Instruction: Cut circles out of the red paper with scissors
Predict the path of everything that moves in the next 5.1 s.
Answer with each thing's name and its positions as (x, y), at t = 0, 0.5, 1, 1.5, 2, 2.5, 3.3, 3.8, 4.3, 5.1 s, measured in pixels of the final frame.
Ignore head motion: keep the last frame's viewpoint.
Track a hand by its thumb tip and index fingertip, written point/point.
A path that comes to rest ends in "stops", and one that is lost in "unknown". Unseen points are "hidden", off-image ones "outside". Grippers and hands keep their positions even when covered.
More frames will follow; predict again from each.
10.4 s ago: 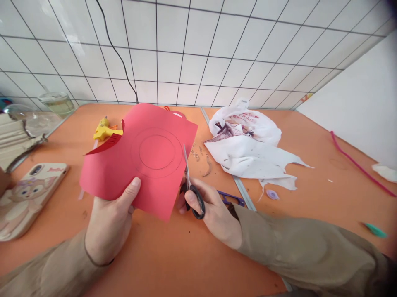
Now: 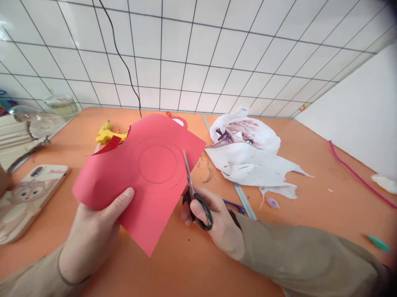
red paper sheet with drawn circles: (143, 173) (141, 173) (140, 173) (139, 172) (141, 174) (142, 176) (141, 176) (140, 177) (138, 177) (135, 177)
left hand: (132, 200)/(135, 179) (128, 206)/(137, 183) (126, 197)/(131, 182) (129, 191)/(131, 183) (131, 190)/(129, 180) (135, 185)/(126, 166) (132, 185)/(122, 163) (131, 188)/(124, 169) (131, 186)/(122, 169) (127, 183)/(118, 163)
right hand: (190, 200)/(185, 207) (191, 200)/(181, 198) (191, 201)/(181, 200) (189, 200)/(181, 200) (191, 201)/(181, 203) (191, 200)/(185, 210) (190, 200)/(184, 204) (191, 201)/(185, 208) (192, 202)/(183, 205) (192, 205)/(181, 202)

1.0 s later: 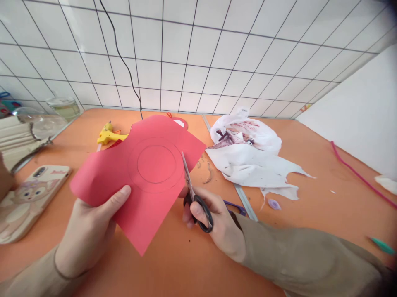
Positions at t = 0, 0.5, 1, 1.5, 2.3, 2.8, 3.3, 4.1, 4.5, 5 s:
red paper sheet with drawn circles: (141, 173) (140, 173) (142, 175) (143, 177) (142, 177) (141, 177) (139, 178) (136, 178) (136, 179) (136, 182)
left hand: (127, 197)/(132, 183) (130, 191)/(132, 184) (132, 190)/(130, 181) (136, 186)/(127, 167) (133, 186)/(123, 164) (132, 188)/(125, 170) (132, 186)/(123, 170) (128, 184)/(120, 164) (129, 183)/(119, 167) (125, 182)/(121, 167)
right hand: (191, 202)/(182, 200) (190, 201)/(181, 201) (192, 202)/(182, 204) (192, 201)/(186, 211) (191, 201)/(185, 205) (192, 202)/(185, 209) (192, 203)/(184, 206) (192, 205)/(182, 203) stops

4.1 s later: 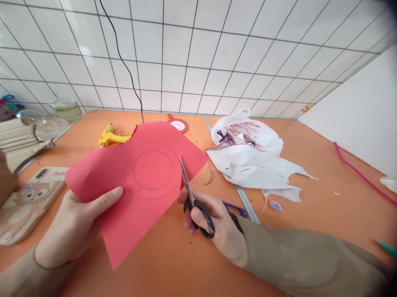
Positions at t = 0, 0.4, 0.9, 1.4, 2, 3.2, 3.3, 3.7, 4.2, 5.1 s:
red paper sheet with drawn circles: (136, 179) (136, 181) (137, 183) (135, 182) (133, 184) (132, 185) (132, 185) (131, 186) (131, 189) (131, 194)
left hand: (129, 185)/(121, 165) (129, 185)/(120, 168) (126, 183)/(122, 168) (125, 185)/(125, 165) (126, 186)/(121, 163) (126, 187)/(119, 163) (123, 187)/(118, 163) (119, 187)/(115, 162) (117, 199)/(114, 163) (111, 208)/(108, 159)
right hand: (193, 207)/(182, 205) (192, 206)/(182, 204) (192, 208)/(182, 206) (191, 211)/(183, 207) (190, 213)/(182, 209) (190, 214)/(182, 210) (190, 214)/(182, 210) (189, 214)/(181, 210) (190, 215)/(182, 211) (191, 216)/(183, 213)

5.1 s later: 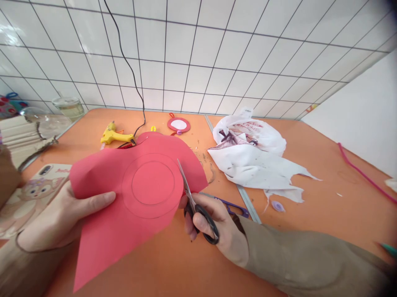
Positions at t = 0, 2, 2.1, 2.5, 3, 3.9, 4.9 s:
red paper sheet with drawn circles: (133, 191) hidden (130, 200) (132, 200) (132, 200) (132, 201) (128, 200)
right hand: (193, 214)/(185, 211) (198, 225)/(185, 222) (197, 225)/(184, 224) (194, 225)/(188, 231) (193, 224)/(186, 226) (193, 224)/(185, 226) (193, 228)/(182, 225)

